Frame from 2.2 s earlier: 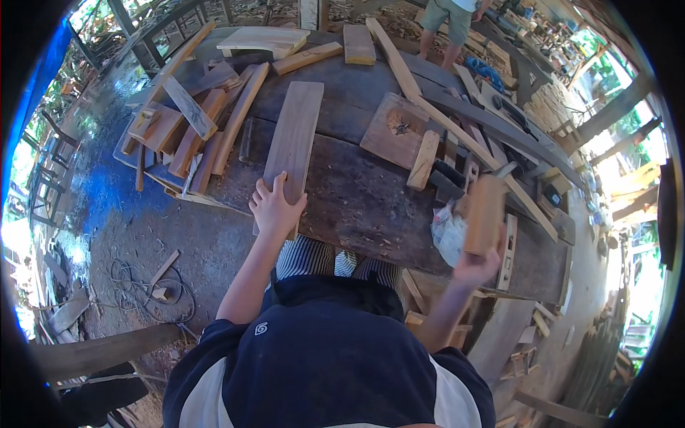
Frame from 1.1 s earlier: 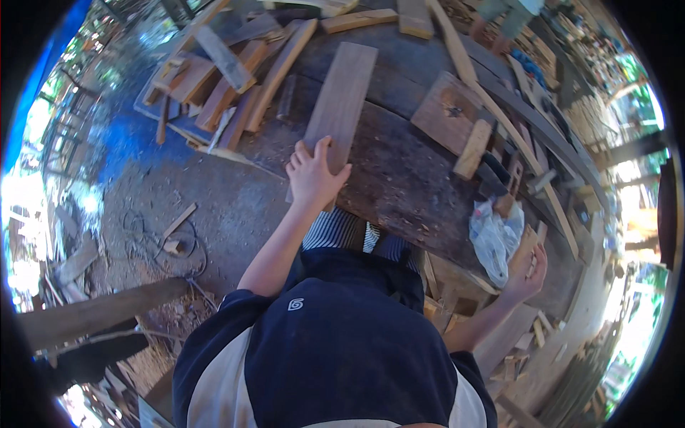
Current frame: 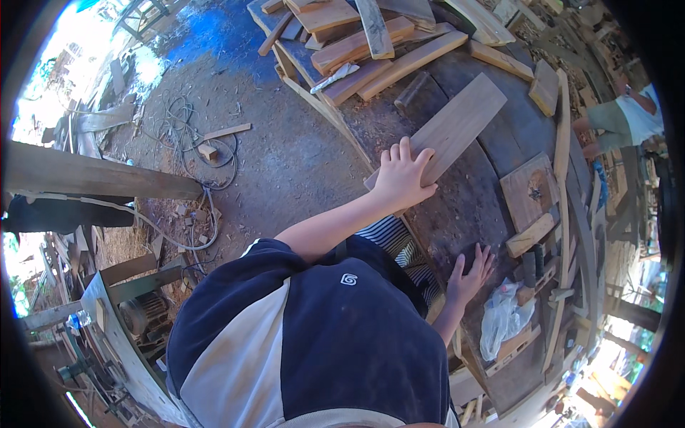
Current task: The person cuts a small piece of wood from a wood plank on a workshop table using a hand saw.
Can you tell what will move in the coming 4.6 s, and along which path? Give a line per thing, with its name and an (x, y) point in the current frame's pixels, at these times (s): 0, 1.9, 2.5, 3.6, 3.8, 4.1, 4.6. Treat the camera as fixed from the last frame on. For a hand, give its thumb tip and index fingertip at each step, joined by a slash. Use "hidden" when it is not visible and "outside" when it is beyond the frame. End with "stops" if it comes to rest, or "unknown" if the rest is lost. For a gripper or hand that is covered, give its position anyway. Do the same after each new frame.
long pale wooden slat: (547, 247) (547, 247) (547, 247) (543, 275) (539, 276) (537, 277) (553, 284)
left hand: (432, 187)/(430, 151) outside (472, 269)/(493, 253) (439, 165)/(446, 138) stops
right hand: (462, 256)/(479, 244) (457, 249)/(476, 240) (462, 255)/(473, 249) (537, 305)/(530, 279) (535, 307)/(528, 286) (529, 300)/(526, 290) (517, 318)/(522, 307)

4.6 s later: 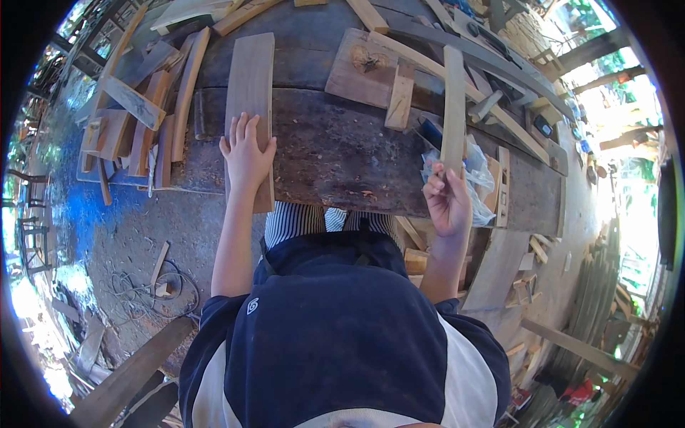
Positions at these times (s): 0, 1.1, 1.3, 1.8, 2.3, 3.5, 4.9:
long pale wooden slat: (454, 112) (300, 152) (305, 148) (325, 146) (552, 186) hidden hidden
hand saw with white wrapped handle: (152, 168) (152, 168) (152, 168) (152, 168) (152, 168) (152, 168) (207, 135)
left hand: (270, 139)/(253, 117) (240, 145)/(247, 128) (236, 143)/(240, 127) (236, 141)/(245, 132) (237, 138)/(248, 133) (167, 106)/(139, 118) (212, 132)/(211, 147)
right hand: (455, 172)/(451, 158) (353, 174)/(378, 135) (380, 168)/(402, 140) (385, 175)/(398, 161) (540, 238)/(533, 233) (360, 167)/(350, 157) (350, 166)/(345, 159)

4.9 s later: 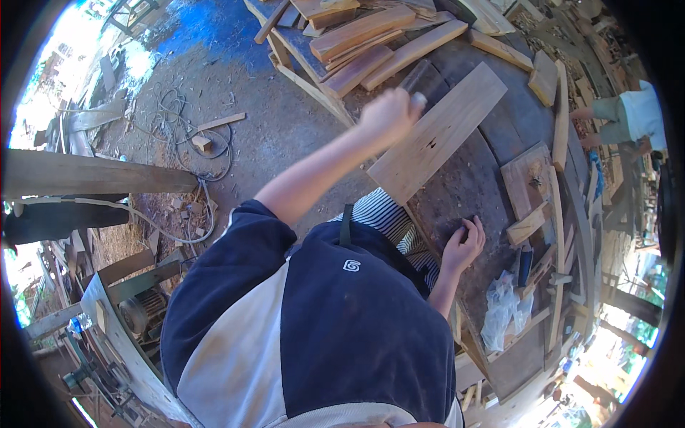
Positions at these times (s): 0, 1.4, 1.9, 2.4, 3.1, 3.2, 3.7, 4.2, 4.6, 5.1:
hand saw with white wrapped handle: (415, 102) (439, 146) stops
left hand: (420, 104)/(401, 109) (338, 50)/(305, 40) (347, 45)/(319, 39) outside/(325, 3) outside outside (312, 16)/(297, 15) (288, 33)/(286, 25) (293, 30)/(299, 19) (309, 27)/(304, 23)

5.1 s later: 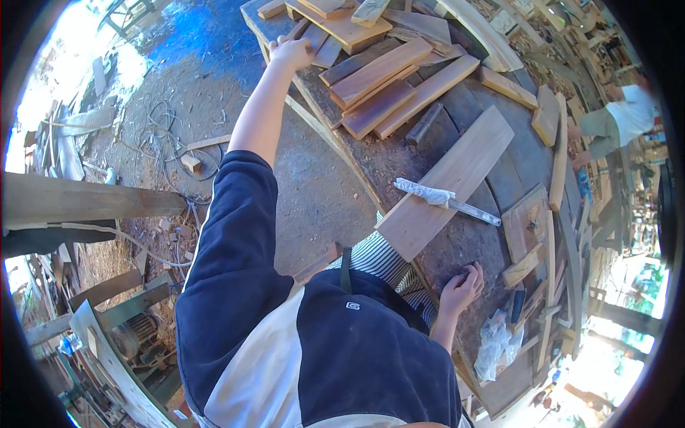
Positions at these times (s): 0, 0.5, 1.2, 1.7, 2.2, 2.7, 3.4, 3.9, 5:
hand saw with white wrapped handle: (447, 201) (447, 201) (453, 214) (470, 252) (473, 259) (470, 263) (481, 261) (491, 260) (493, 261)
small thin flat wood piece: (312, 39) (293, 44) (370, 157) (432, 195) (420, 140) stops
rough brown wood piece with bark edge: hidden hidden hidden hidden hidden (459, 42) (501, 27) (462, 160) (467, 186)
left hand: (313, 53)/(307, 47) (290, 56)/(277, 49) (347, 186)/(352, 167) (417, 212)/(421, 195) (458, 56)/(457, 48) (452, 39)/(456, 37) (507, 4)/outside (517, 139)/(506, 134) (491, 199)/(479, 189)

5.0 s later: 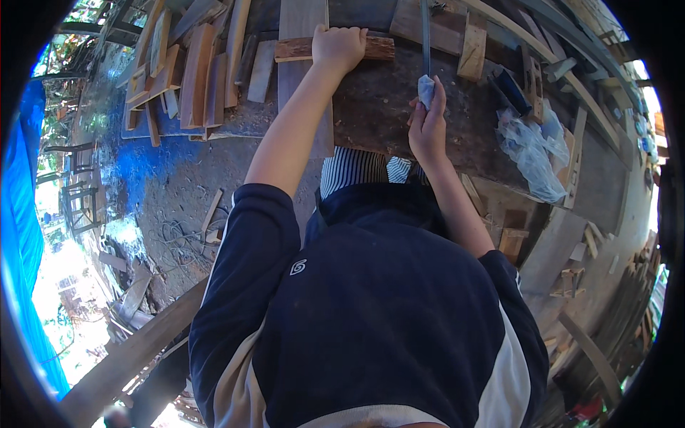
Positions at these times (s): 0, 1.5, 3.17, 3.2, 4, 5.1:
hand saw with white wrapped handle: (426, 73) (394, 92) (372, 49) (372, 50) (381, 78) (381, 78)
right hand: (418, 104)/(431, 78) (409, 139)/(406, 92) (384, 91)/(382, 54) (384, 95)/(384, 55) (392, 119)/(389, 80) (394, 120)/(390, 83)

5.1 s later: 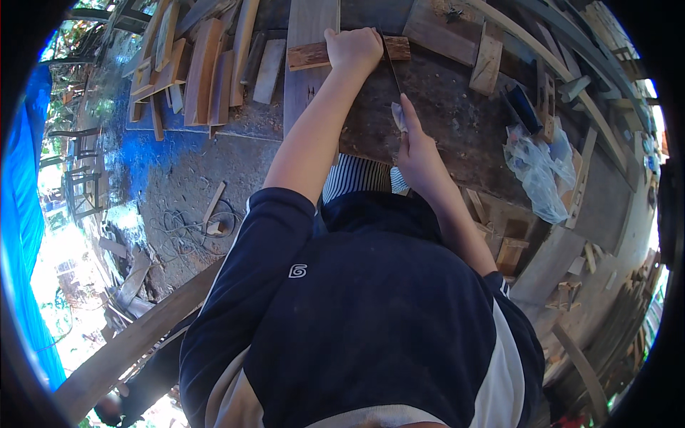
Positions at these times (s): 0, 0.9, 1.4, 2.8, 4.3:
hand saw with white wrapped handle: (395, 88) (387, 59) (387, 48) (399, 80) (388, 55)
right hand: (405, 132)/(404, 94) (398, 100)/(397, 64) (401, 87)/(398, 54) (406, 125)/(409, 82) (401, 103)/(397, 60)

